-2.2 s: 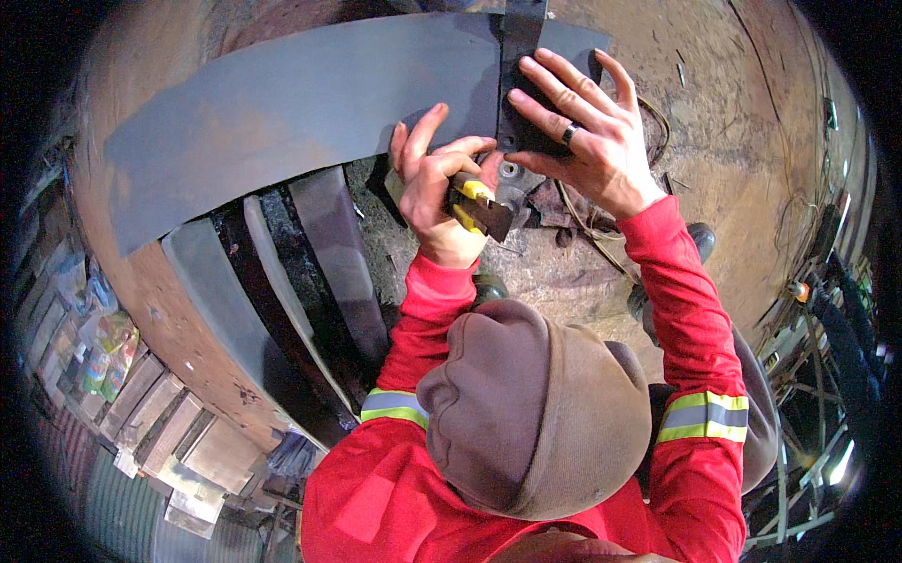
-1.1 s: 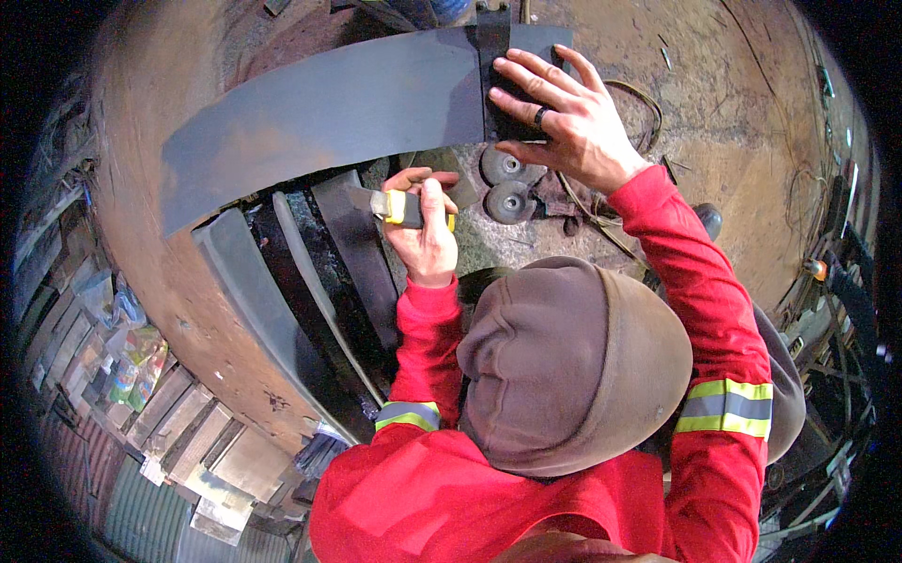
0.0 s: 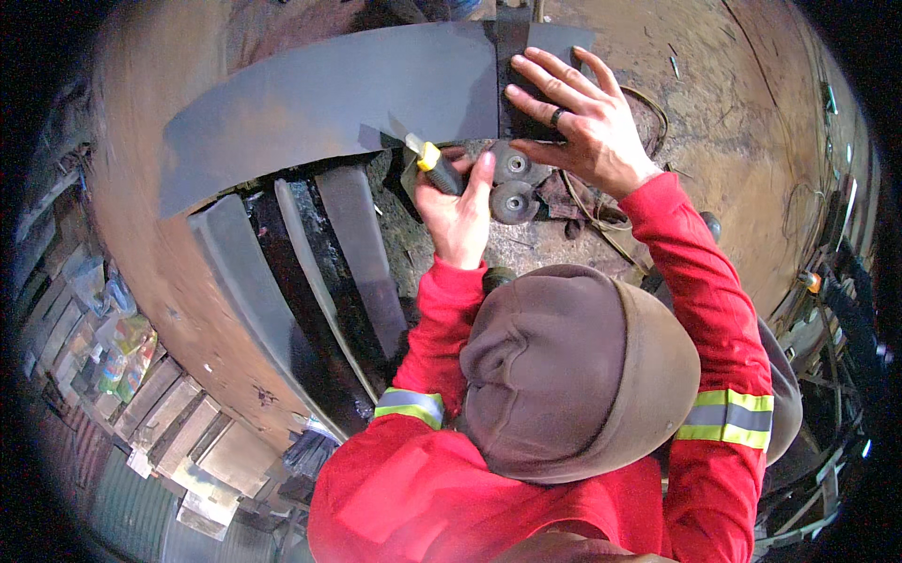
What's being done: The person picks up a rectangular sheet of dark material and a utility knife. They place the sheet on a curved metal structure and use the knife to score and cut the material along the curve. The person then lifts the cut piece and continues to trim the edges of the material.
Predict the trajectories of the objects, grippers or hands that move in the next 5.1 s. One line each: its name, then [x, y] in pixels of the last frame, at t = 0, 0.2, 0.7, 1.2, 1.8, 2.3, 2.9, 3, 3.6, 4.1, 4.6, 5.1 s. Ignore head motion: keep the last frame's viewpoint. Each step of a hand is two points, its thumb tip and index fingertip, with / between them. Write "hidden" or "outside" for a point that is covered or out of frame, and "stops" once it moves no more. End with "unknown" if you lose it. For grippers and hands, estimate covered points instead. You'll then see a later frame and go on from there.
yellow and black utility knife: [433, 163] [414, 193] [412, 207] [471, 115] [488, 84] [494, 113] [486, 229] [473, 246] [435, 66] [440, 59] stops
flat black metal straightedge: [513, 70] [509, 69] [507, 67] [501, 68] [497, 66] [497, 68] [501, 67] [499, 69] [515, 61] [511, 52] stops
left hand: [483, 159]/[460, 155] [449, 201]/[420, 186] [437, 240]/[409, 203] [469, 154]/[457, 92] [484, 129]/[475, 72] [487, 158]/[482, 100] [486, 267]/[473, 209] [472, 277]/[461, 218] [456, 95]/[414, 44] [457, 92]/[421, 39] stops
right hand: [524, 145]/[507, 87] [520, 143]/[504, 88] [518, 140]/[503, 87] [514, 131]/[507, 71] [512, 131]/[505, 72] [516, 133]/[516, 90] [514, 128]/[514, 81] [513, 129]/[512, 80] [518, 121]/[521, 57] [516, 105]/[516, 40] stops

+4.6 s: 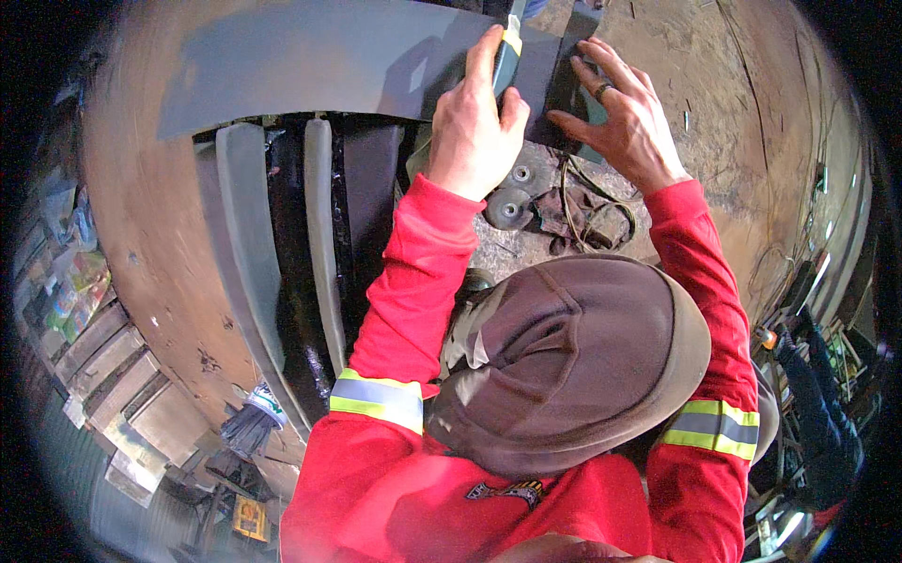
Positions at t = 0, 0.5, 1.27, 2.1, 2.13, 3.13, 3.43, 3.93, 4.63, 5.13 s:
yellow and black utility knife: [507, 53] [510, 55] [552, 67] [453, 152] [444, 145] [578, 20] outside hidden hidden hidden
long dark gray sheet: [374, 59] [374, 59] [374, 59] [374, 59] [374, 59] [427, 81] [423, 57] [278, 40] hidden hidden
flat black metal straightedge: [568, 68] [566, 68] [556, 64] [555, 67] [554, 66] [596, 81] [654, 60] [529, 54] hidden hidden
left hand: [515, 91]/[496, 31] [514, 93]/[499, 32] [535, 110]/[543, 54] [458, 192]/[438, 109] [453, 185]/[437, 111] [593, 55]/[572, 17] outside unknown
right hand: [561, 113]/[573, 56] [558, 116]/[569, 58] [549, 113]/[565, 53] [553, 87]/[591, 42] [556, 80]/[600, 41] [618, 53]/[604, 42] [668, 48]/[652, 43] [485, 84]/[493, 70] unknown

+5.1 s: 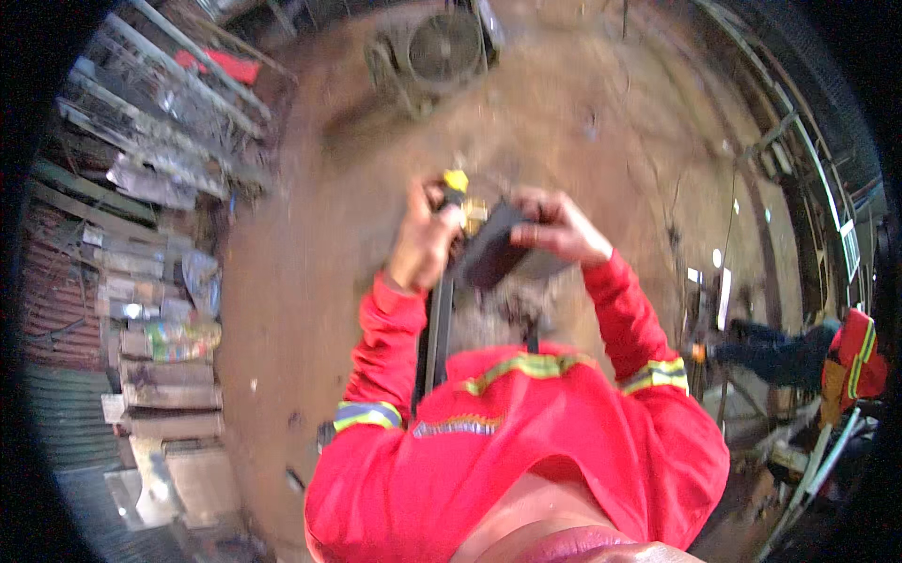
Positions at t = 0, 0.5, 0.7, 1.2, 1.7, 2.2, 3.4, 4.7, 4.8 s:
yellow and black utility knife: [452, 190] [481, 287] [508, 289] [537, 286] [534, 284] [465, 303] [455, 276] [505, 232] [540, 208]
long dark gray sheet: [496, 246] [517, 267] [537, 272] [567, 270] [572, 265] [589, 240] [589, 206] [600, 251] [587, 256]
left hand: [458, 213]/[450, 187] [467, 303]/[483, 264] [491, 302]/[517, 264] [516, 303]/[542, 264] [511, 301]/[538, 262] [455, 315]/[477, 279] [436, 288]/[457, 257] [534, 252]/[517, 217] [568, 236]/[553, 200]
right hand: [517, 239]/[518, 224] [532, 270]/[528, 259] [550, 275]/[544, 263] [580, 275]/[574, 262] [586, 262]/[584, 254] [606, 234]/[601, 229] [609, 200]/[606, 194] [623, 225]/[592, 217] [611, 222]/[572, 213]

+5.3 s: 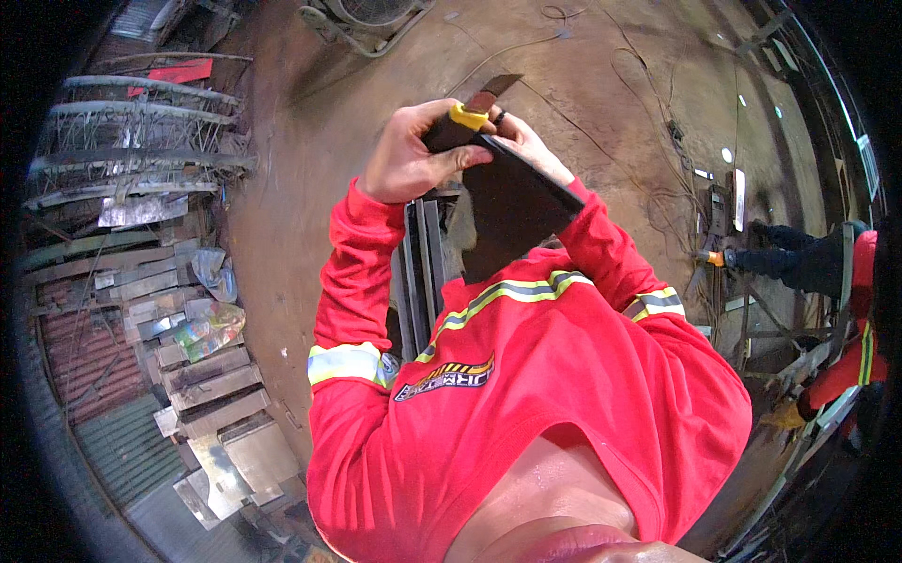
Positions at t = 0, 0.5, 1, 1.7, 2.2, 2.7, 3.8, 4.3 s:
yellow and black utility knife: [459, 124] [407, 129] [380, 190] [403, 206] [411, 168] [518, 122] [533, 154] [547, 155]
long dark gray sheet: [514, 204] [497, 145] [505, 185] [535, 191] [513, 202] [586, 191] [630, 195] [631, 197]
left hand: [487, 155]/[485, 123] [426, 144]/[405, 99] [376, 207]/[393, 158] [389, 222]/[410, 183] [430, 171]/[435, 167] [537, 125]/[533, 114] [518, 166]/[531, 141] [530, 166]/[543, 142]
right hand: [491, 131]/[468, 116] [532, 137]/[532, 120] [530, 155]/[522, 131] [565, 164]/[559, 139] [554, 183]/[549, 161] [613, 178]/[653, 143] [649, 196]/[684, 138] [646, 200]/[678, 143]

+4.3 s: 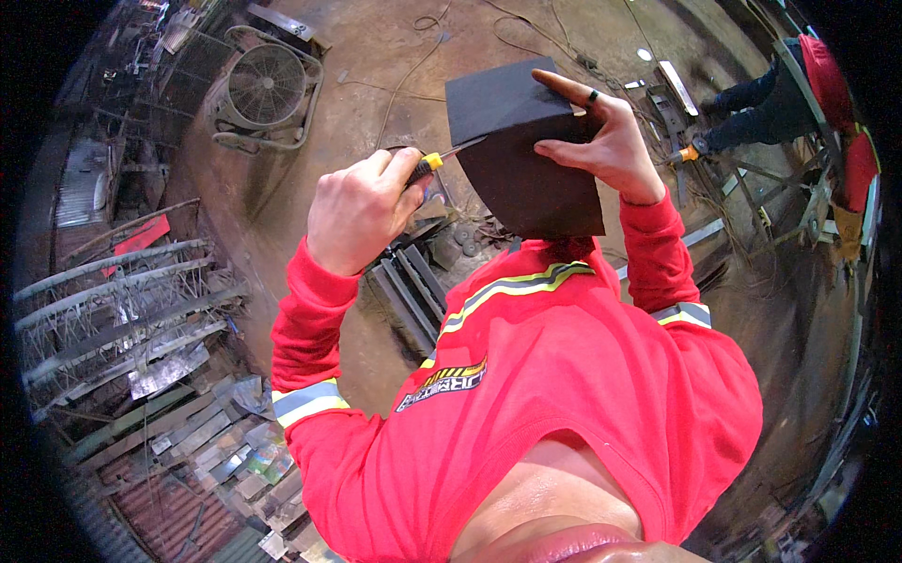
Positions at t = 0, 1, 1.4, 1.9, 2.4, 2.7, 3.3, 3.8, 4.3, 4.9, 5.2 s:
yellow and black utility knife: [427, 165] [421, 147] [460, 120] [412, 130] [476, 106] [377, 130] [510, 234] [486, 251] [596, 202] [781, 267] [784, 263]
long dark gray sheet: [526, 152] [558, 130] [555, 125] [582, 110] [578, 108] [600, 116] [631, 204] [602, 268] [690, 286] [720, 303] [726, 298]
small dark gray sheet offcut: hidden hidden hidden hidden hidden [583, 19] [662, 117] [582, 204] hidden hidden hidden
left hand: [420, 183]/[417, 157] [422, 160]/[412, 139] [451, 140]/[435, 126] [415, 144]/[398, 134] [456, 124]/[440, 112] [390, 140]/[372, 137] [514, 225]/[516, 225] [493, 241]/[494, 247] [595, 209]/[591, 205] [774, 282]/[789, 250] [772, 282]/[790, 247]
right hand: [541, 146]/[537, 76] [580, 118]/[590, 44] [578, 119]/[583, 40] [604, 102]/[615, 28] [602, 97]/[609, 21] [621, 82]/[636, 14] [647, 186]/[688, 136] [599, 234]/[618, 177] [709, 287]/[714, 270] [733, 319]/[735, 312] [737, 314]/[740, 307]

